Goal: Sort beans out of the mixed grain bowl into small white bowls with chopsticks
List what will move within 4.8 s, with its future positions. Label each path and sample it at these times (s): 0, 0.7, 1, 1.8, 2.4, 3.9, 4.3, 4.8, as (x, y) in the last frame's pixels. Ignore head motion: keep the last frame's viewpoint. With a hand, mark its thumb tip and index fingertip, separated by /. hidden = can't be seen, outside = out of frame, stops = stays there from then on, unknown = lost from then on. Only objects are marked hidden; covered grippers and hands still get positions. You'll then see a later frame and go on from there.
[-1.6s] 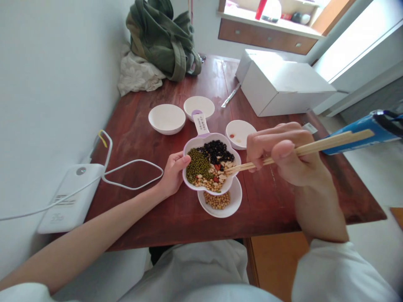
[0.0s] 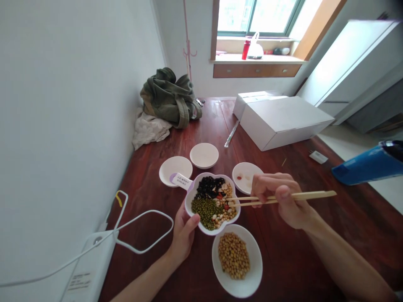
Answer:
pair of wooden chopsticks: (277, 199) (282, 213) (279, 209) (304, 196) (308, 172) (289, 215) stops
left hand: (200, 212)/(199, 193) (202, 212)/(201, 193) (204, 213)/(202, 193) (208, 213)/(204, 199) (207, 213)/(204, 201) (205, 214)/(205, 196) stops
right hand: (283, 193)/(268, 209) (267, 207)/(269, 219) (262, 204)/(265, 216) (317, 179)/(282, 196) (306, 157)/(284, 173) (268, 211)/(272, 218) (268, 214)/(270, 218) (267, 218)/(273, 222)

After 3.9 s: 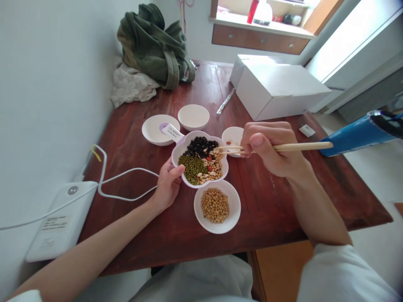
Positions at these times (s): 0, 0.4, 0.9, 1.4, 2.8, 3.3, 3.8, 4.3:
pair of wooden chopsticks: (271, 148) (271, 146) (272, 146) (317, 130) (305, 137) (261, 157) (258, 154) (307, 137)
right hand: (250, 140)/(253, 160) (250, 140)/(251, 160) (247, 145)/(253, 162) (304, 102)/(279, 140) (280, 115)/(274, 144) (239, 145)/(244, 165) (231, 143)/(240, 160) (282, 112)/(268, 144)

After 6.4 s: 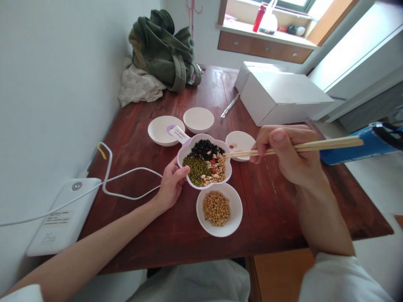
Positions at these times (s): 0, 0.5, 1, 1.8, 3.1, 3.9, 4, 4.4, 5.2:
pair of wooden chopsticks: (288, 149) (271, 152) (318, 135) (265, 156) (264, 149) (309, 126) (306, 139) (261, 154) (312, 123)
right hand: (265, 135)/(261, 163) (253, 139)/(252, 164) (301, 110)/(283, 143) (244, 146)/(249, 166) (246, 138)/(249, 159) (296, 107)/(278, 133) (286, 118)/(273, 148) (244, 138)/(248, 164) (308, 98)/(284, 131)

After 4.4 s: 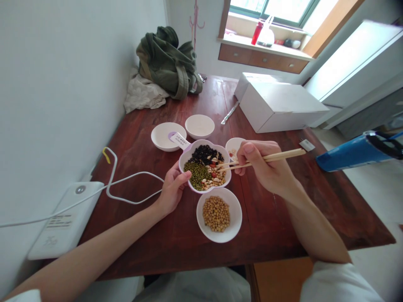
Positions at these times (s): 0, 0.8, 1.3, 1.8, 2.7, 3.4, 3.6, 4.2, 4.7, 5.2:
pair of wooden chopsticks: (259, 160) (305, 133) (258, 161) (277, 158) (258, 158) (306, 134) (293, 156) (263, 158) (260, 162) (283, 157)
left hand: (193, 171)/(194, 156) (193, 171)/(194, 157) (194, 172)/(194, 158) (194, 172)/(195, 158) (195, 171)/(194, 164) stops
right hand: (243, 146)/(247, 170) (300, 111)/(280, 140) (248, 145)/(244, 171) (266, 137)/(255, 165) (245, 144)/(243, 166) (298, 114)/(279, 140) (274, 136)/(264, 163) (250, 143)/(249, 169) (245, 150)/(247, 171) (272, 138)/(260, 166)

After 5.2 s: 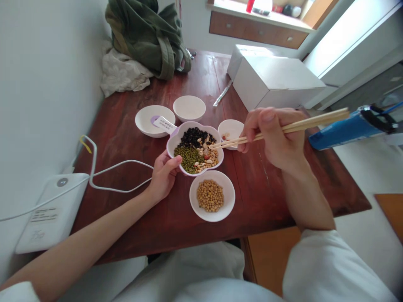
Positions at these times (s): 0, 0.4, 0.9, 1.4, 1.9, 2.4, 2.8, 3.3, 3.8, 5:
pair of wooden chopsticks: (275, 132) (303, 106) (298, 131) (247, 149) (246, 152) (300, 119) (281, 107) (260, 137) (255, 135) (253, 135)
right hand: (263, 109)/(250, 145) (291, 80)/(269, 118) (283, 103)/(264, 148) (229, 138)/(233, 165) (222, 145)/(229, 166) (299, 94)/(254, 133) (263, 88)/(266, 119) (241, 122)/(240, 154) (238, 117)/(238, 147) (236, 122)/(235, 149)

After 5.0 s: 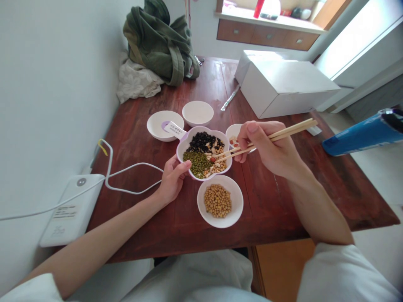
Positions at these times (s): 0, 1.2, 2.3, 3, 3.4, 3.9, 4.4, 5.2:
pair of wooden chopsticks: (263, 141) (311, 110) (266, 149) (269, 149) (292, 144) (314, 126) (317, 130) (261, 151)
right hand: (246, 128)/(244, 154) (299, 86)/(282, 119) (261, 132)/(246, 156) (256, 129)/(246, 156) (284, 112)/(260, 152) (334, 84)/(283, 135) (314, 95)/(280, 140) (250, 138)/(242, 162)

